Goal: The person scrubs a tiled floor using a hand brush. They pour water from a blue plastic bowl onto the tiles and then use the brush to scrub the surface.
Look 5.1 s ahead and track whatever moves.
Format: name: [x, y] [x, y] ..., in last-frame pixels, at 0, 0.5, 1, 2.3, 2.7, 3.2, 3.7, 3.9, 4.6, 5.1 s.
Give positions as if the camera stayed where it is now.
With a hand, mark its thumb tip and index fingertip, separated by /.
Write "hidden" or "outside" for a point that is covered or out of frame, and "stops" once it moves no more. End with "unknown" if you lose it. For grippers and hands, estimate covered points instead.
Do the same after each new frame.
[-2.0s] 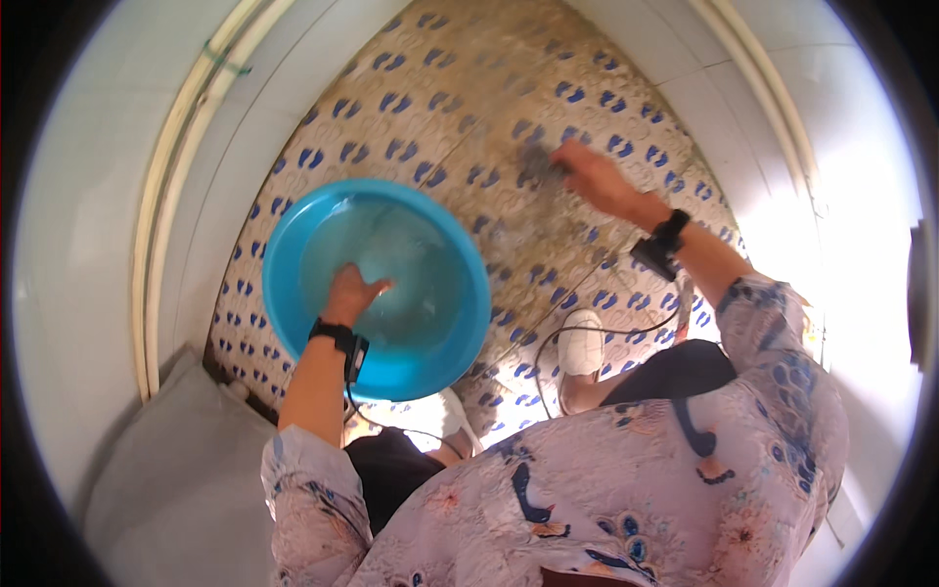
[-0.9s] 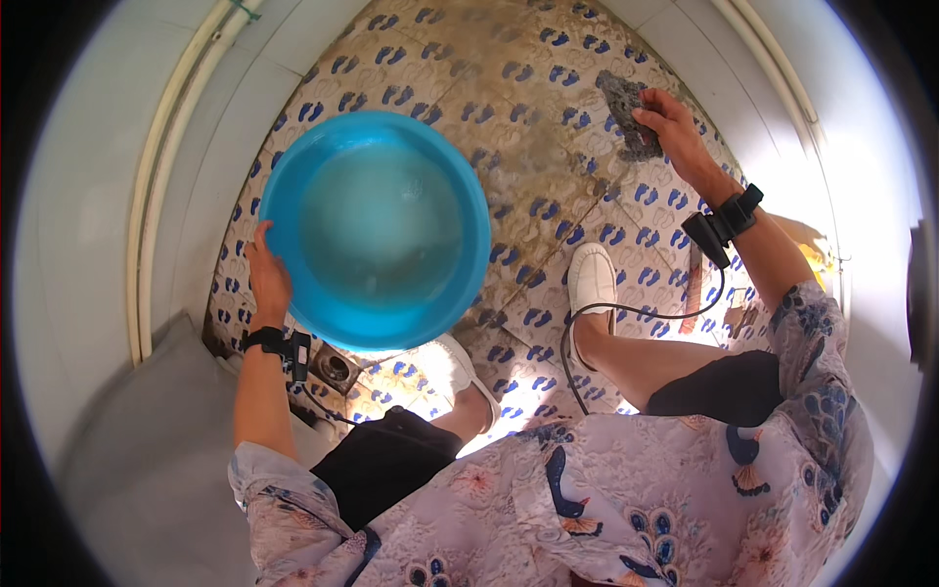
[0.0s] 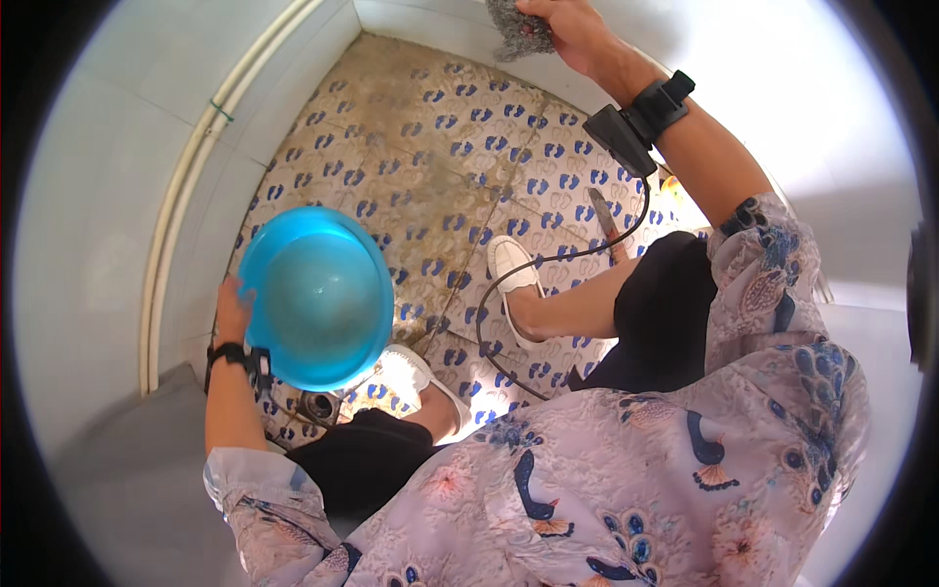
gray steel wool scrubber: [519, 25] [504, 62] [419, 273] [460, 197] [460, 158] [414, 295] [479, 110] [509, 128] [519, 149] [486, 214]
left hand: [251, 293]/[240, 282] [244, 262]/[234, 247] [278, 296]/[252, 247] [288, 271]/[252, 222] [256, 266]/[227, 232] [270, 256]/[237, 224] [265, 267]/[233, 237] [266, 266]/[233, 231] [285, 262]/[252, 215] [308, 281]/[276, 218]
right hand: [520, 4]/[517, 10] [496, 44]/[496, 48] [440, 276]/[431, 269] [484, 208]/[477, 196] [476, 176]/[467, 164] [435, 290]/[420, 289] [487, 125]/[486, 120] [511, 140]/[507, 132] [516, 172]/[511, 163] [500, 223]/[493, 216]

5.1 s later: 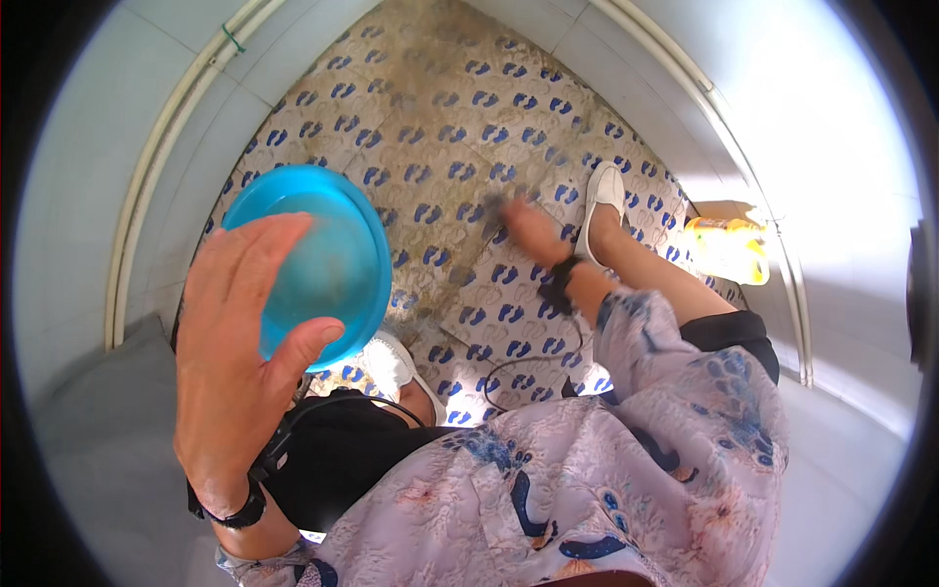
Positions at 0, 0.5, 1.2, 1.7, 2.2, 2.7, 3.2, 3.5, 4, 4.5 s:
gray steel wool scrubber: [499, 210] [435, 299] [420, 305] [427, 218] [536, 148] [455, 239] [408, 272] [537, 153] [434, 266] [431, 255]
left hand: [341, 332]/[300, 236] [355, 338]/[306, 225] [352, 335]/[298, 222] [354, 353]/[299, 227] [338, 343]/[280, 226] [335, 336]/[278, 227] [333, 339]/[278, 225] [323, 356]/[263, 245] [336, 347]/[283, 235] [325, 342]/[275, 232]
right hand: [512, 223]/[506, 214] [461, 301]/[450, 294] [446, 308]/[434, 303] [445, 234]/[438, 223] [533, 173]/[527, 154] [479, 234]/[471, 228] [432, 269]/[423, 266] [545, 173]/[537, 159] [467, 263]/[455, 255] [455, 260]/[448, 250]

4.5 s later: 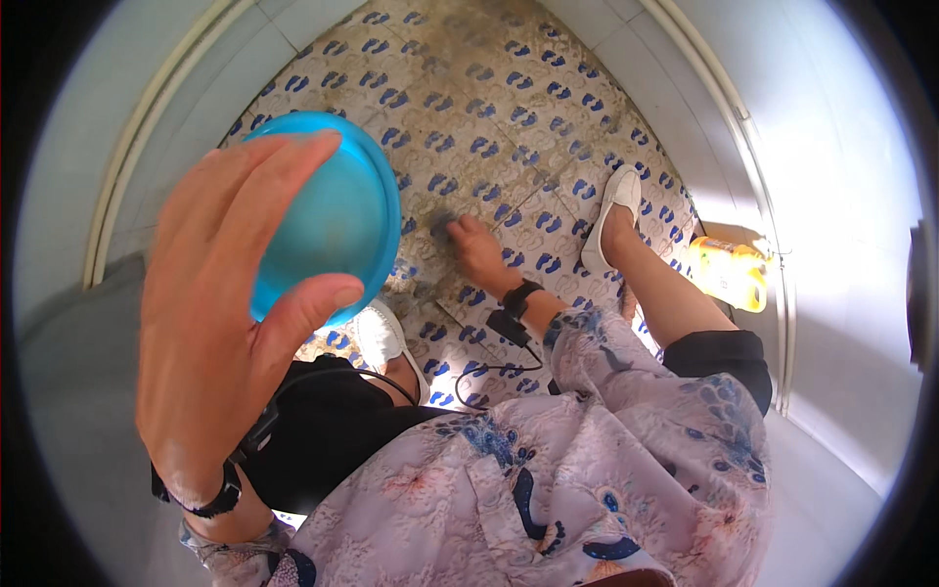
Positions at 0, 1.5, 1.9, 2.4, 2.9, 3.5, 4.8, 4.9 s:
gray steel wool scrubber: [445, 226] [419, 230] [482, 137] [406, 189] [626, 127] [571, 98] [514, 156] [572, 138]
left hand: [361, 291]/[327, 146] [362, 317]/[308, 152] [356, 310]/[301, 153] [381, 313]/[328, 159] [379, 318]/[328, 165] [370, 284]/[335, 152] [357, 279]/[321, 141] [341, 281]/[295, 143]
right hand: [469, 235]/[463, 224] [441, 241]/[432, 231] [495, 151]/[490, 138] [420, 204]/[413, 197] [612, 133]/[615, 130] [566, 122]/[568, 108] [531, 173]/[529, 156] [569, 160]/[567, 145]

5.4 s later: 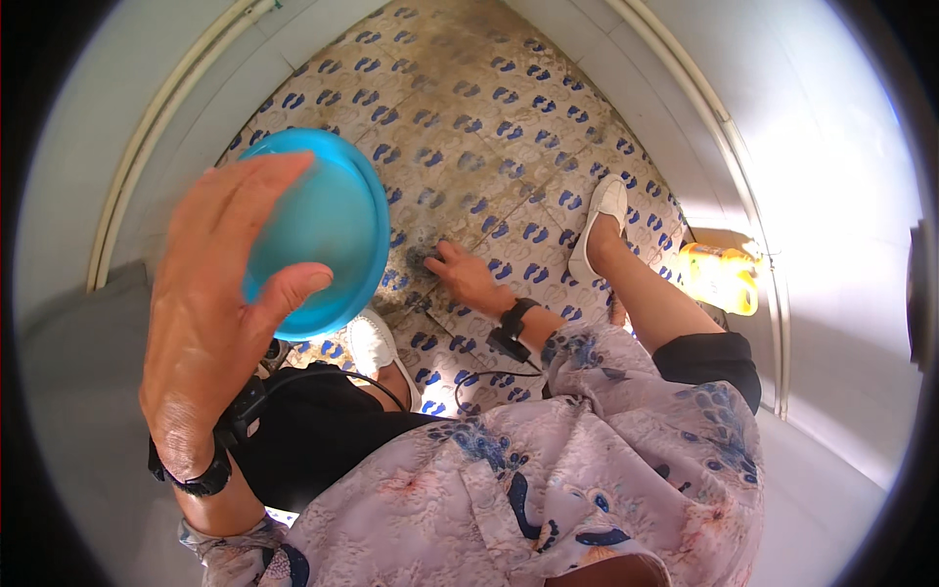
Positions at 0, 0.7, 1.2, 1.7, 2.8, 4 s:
gray steel wool scrubber: [428, 261] [460, 235] [517, 159] [470, 238] [462, 179] [442, 176]
left hand: [321, 279]/[297, 163] [324, 305]/[276, 165] [282, 324]/[232, 189] [322, 295]/[280, 165] [315, 269]/[282, 147] [330, 310]/[284, 175]
right hand: [451, 273]/[438, 264] [475, 246]/[470, 236] [515, 181]/[514, 174] [482, 249]/[479, 239] [469, 199]/[466, 185] [457, 193]/[454, 185]

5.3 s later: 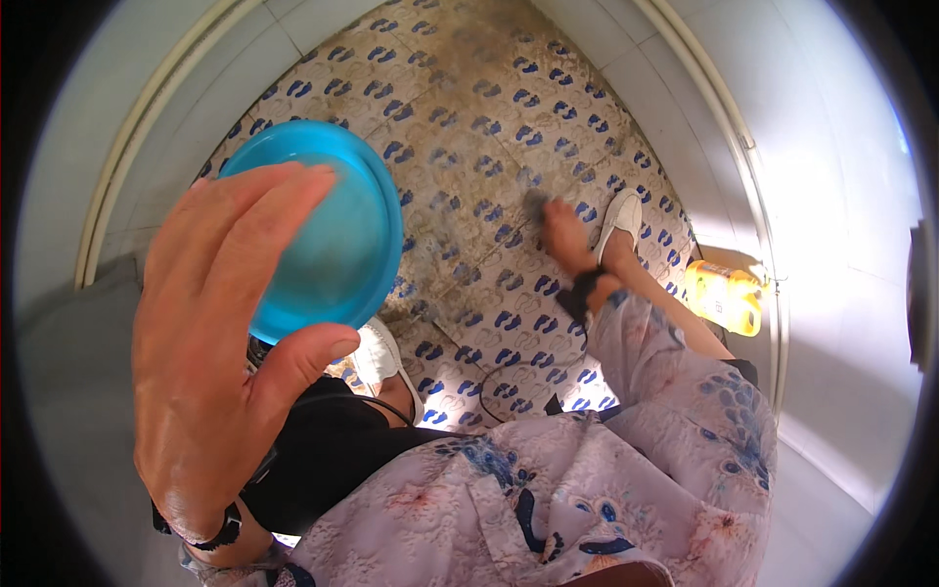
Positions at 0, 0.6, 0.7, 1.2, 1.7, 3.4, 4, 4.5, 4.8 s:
gray steel wool scrubber: [538, 205] [474, 277] [500, 265] [486, 219] [490, 167] [418, 266] [467, 178] [526, 125] [496, 184]
left hand: [363, 346]/[313, 182] [377, 349]/[326, 184] [354, 368]/[285, 201] [373, 354]/[316, 180] [355, 345]/[303, 181] [333, 365]/[275, 199] [332, 385]/[259, 204] [341, 348]/[284, 188] [387, 367]/[337, 194]
right hand: [551, 223]/[548, 214] [501, 292]/[493, 280] [511, 277]/[505, 264] [495, 243]/[491, 233] [491, 187]/[492, 175] [460, 258]/[454, 248] [477, 208]/[477, 197] [529, 142]/[531, 130] [502, 204]/[500, 193]

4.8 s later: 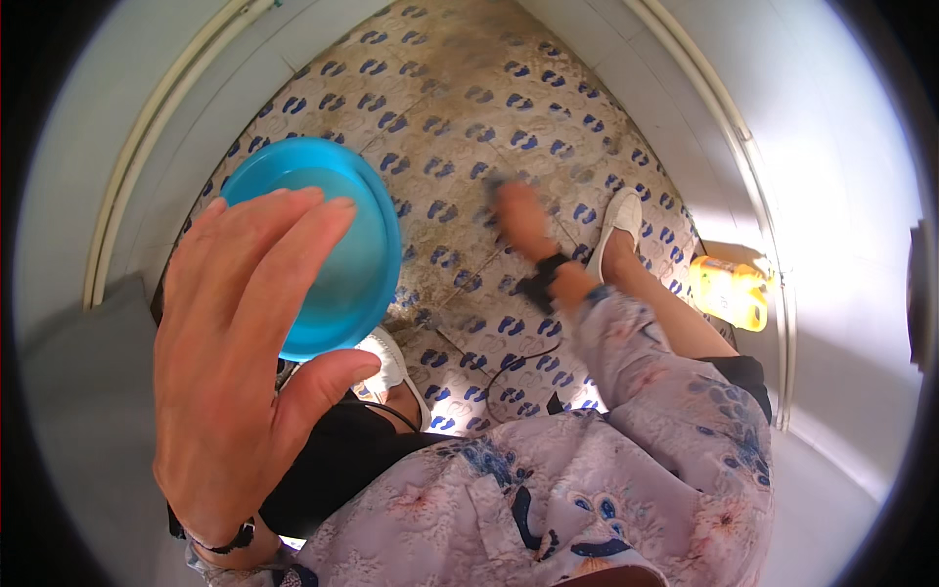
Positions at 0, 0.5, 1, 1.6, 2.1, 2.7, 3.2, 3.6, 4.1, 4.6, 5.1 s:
gray steel wool scrubber: [497, 191] [566, 151] [453, 250] [443, 259] [457, 207] [516, 177] [553, 216] [443, 251] [510, 182] [557, 207] [459, 259]
left hand: [375, 377]/[322, 219] [351, 365]/[298, 220] [366, 345]/[321, 204] [345, 344]/[303, 201] [341, 355]/[287, 208] [322, 379]/[259, 235] unknown
right hand: [504, 210]/[501, 200] [562, 172]/[567, 159] [487, 259]/[480, 246] [464, 267]/[459, 258] [470, 227]/[467, 218] [504, 199]/[504, 187] [549, 229]/[551, 221] [449, 264]/[444, 254] [505, 204]/[507, 196] [553, 218]/[558, 212] [477, 262]/[473, 253]

